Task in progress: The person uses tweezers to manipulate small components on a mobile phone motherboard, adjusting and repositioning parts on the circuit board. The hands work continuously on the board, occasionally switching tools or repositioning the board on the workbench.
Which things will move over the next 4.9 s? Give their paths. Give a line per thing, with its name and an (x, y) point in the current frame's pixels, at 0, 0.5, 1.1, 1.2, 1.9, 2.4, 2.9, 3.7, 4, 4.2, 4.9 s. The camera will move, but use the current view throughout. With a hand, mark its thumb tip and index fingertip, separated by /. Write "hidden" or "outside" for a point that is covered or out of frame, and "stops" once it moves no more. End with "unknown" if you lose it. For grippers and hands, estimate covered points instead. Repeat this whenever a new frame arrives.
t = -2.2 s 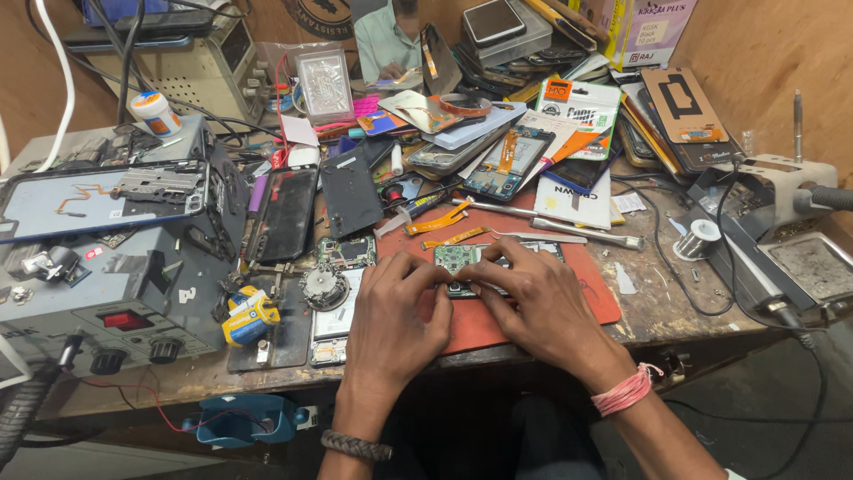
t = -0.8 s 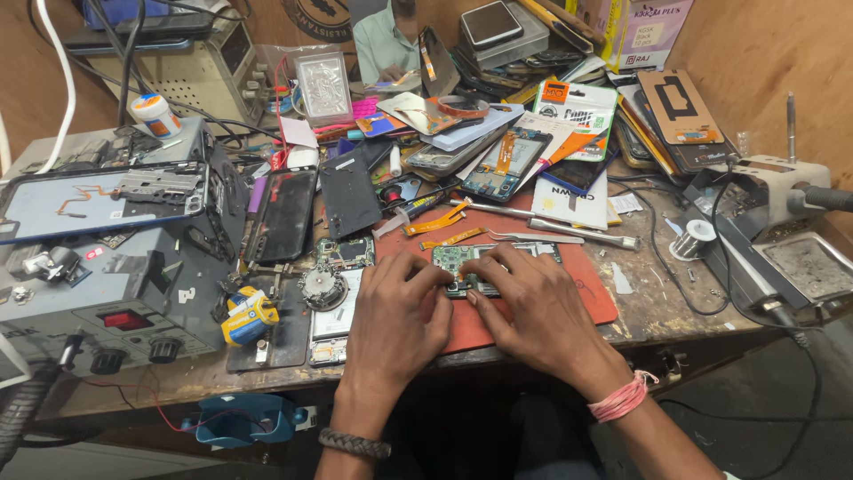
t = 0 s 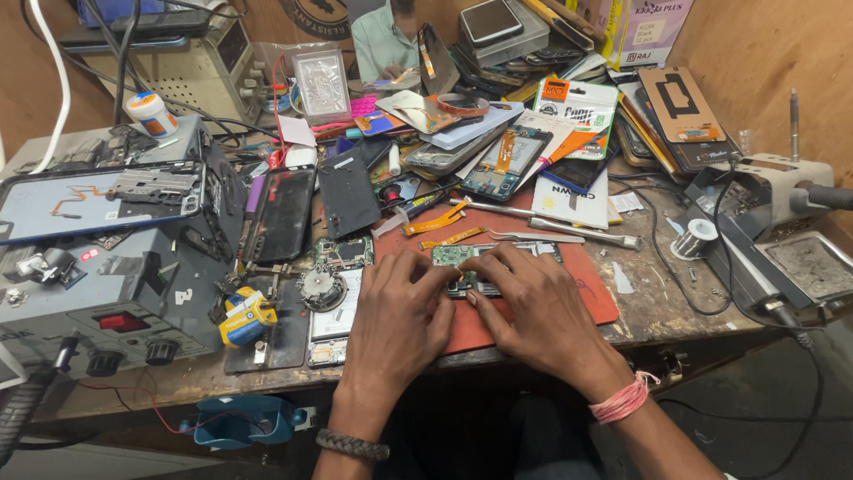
left hand: (445, 297)/(452, 273) (442, 294)/(447, 265) (442, 294)/(445, 266) (444, 296)/(445, 280) (444, 295)/(449, 276) (435, 295)/(437, 292) (431, 291)/(433, 285) (432, 300)/(444, 291) (427, 293)/(435, 279) (423, 284)/(429, 265) (435, 292)/(446, 272)
right hand: (472, 297)/(469, 266) (471, 297)/(470, 267) (472, 298)/(471, 267) (472, 298)/(471, 267) (474, 300)/(473, 268) (473, 300)/(476, 285) (475, 301)/(474, 277) (476, 304)/(481, 276) (475, 303)/(481, 274) (485, 296)/(488, 266) (480, 300)/(483, 278)

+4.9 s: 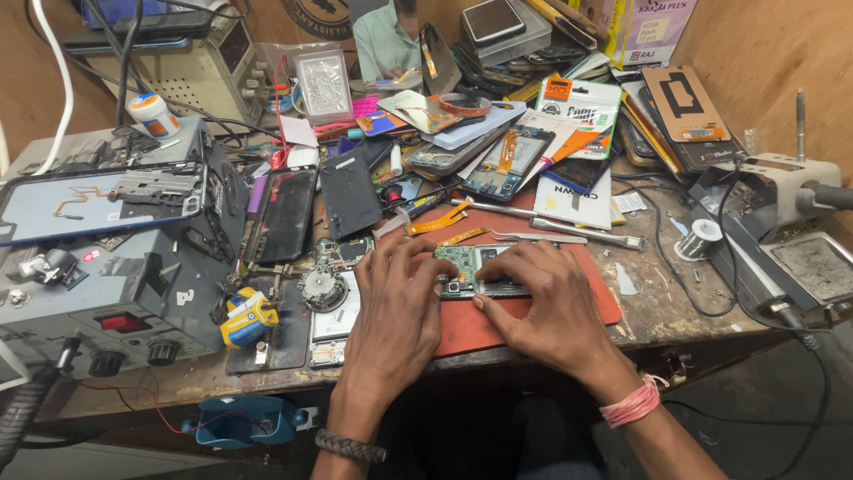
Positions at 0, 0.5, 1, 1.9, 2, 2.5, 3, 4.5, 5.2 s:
tiny silver phone component: hidden (413, 282) (436, 279) (481, 274) (480, 274) (450, 276) (472, 288) stops
left hand: (436, 292)/(448, 272) (376, 279)/(393, 235) (411, 282)/(418, 255) (479, 276)/(488, 234) (477, 279)/(488, 236) (452, 280)/(456, 257) (468, 292)/(464, 280) (464, 286)/(458, 278) (465, 286)/(457, 278)
right hand: (482, 300)/(485, 278) (515, 265)/(516, 249) (495, 278)/(500, 257) (490, 280)/(494, 264) (493, 282)/(494, 269) (487, 288)/(491, 276) (483, 293)/(491, 279) (488, 296)/(488, 282) (490, 297)/(488, 285)

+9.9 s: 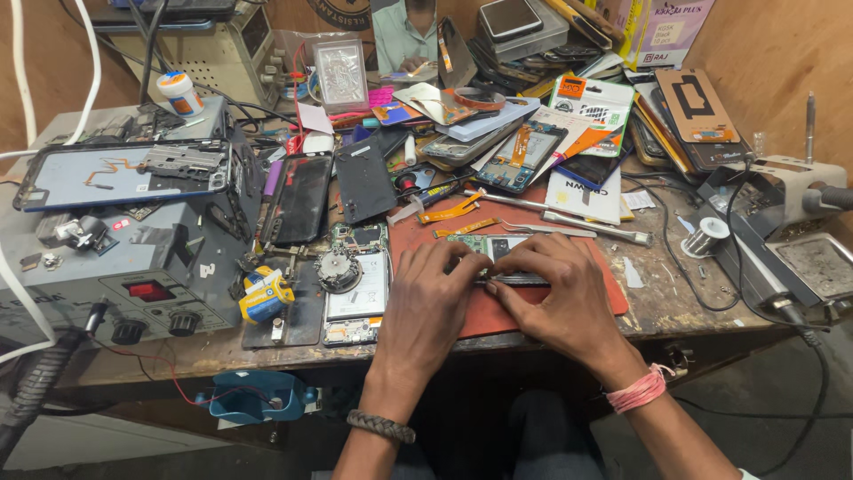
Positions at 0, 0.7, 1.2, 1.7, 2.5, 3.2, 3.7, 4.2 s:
left hand: (472, 278)/(482, 261) (484, 284)/(480, 266) (479, 280)/(478, 266) (480, 278)/(477, 266) (476, 274)/(480, 254) (480, 284)/(471, 276) (481, 284)/(476, 272) (479, 284)/(476, 270)
right hand: (493, 288)/(500, 272) (496, 288)/(497, 273) (507, 290)/(497, 270) (510, 287)/(500, 268) (503, 287)/(496, 272) (505, 288)/(498, 269) stops

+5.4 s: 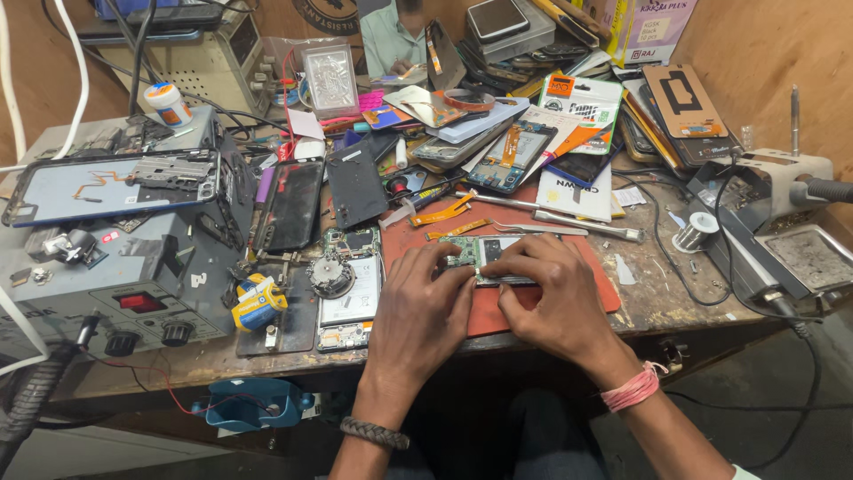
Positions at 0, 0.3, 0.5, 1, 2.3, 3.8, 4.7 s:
right hand: (504, 289)/(489, 271) (505, 290)/(487, 272) (504, 289)/(486, 269) (504, 294)/(487, 268) (485, 285)/(491, 270) (490, 283)/(492, 272) (496, 284)/(488, 268)

